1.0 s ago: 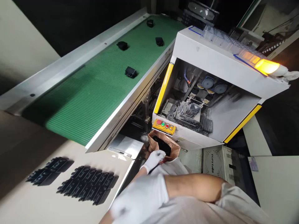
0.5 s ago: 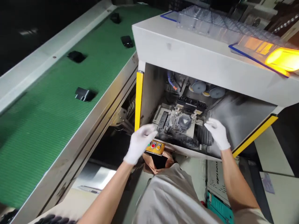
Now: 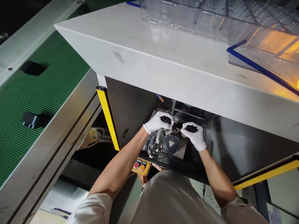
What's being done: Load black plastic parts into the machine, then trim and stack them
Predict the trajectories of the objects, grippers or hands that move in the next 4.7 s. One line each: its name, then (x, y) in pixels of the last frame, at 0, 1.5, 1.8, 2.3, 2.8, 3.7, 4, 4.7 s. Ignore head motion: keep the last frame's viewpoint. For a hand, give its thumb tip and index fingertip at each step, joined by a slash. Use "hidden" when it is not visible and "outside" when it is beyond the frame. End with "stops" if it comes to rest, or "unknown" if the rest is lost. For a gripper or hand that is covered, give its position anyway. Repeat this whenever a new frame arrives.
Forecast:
black plastic part: (166, 119) (167, 119) (167, 119) (168, 118) (166, 119) (107, 188) outside outside
black plastic part: (191, 129) (192, 127) (192, 127) (192, 128) (188, 127) (147, 158) outside outside
left hand: (173, 129)/(172, 124) (172, 120)/(167, 120) (171, 121)/(167, 119) (171, 121)/(166, 119) (171, 120)/(166, 119) (86, 185)/(105, 180) outside outside
right hand: (181, 130)/(183, 127) (182, 128)/(183, 126) (182, 128)/(184, 125) (182, 129)/(184, 126) (180, 128)/(181, 124) (148, 149)/(143, 157) outside outside

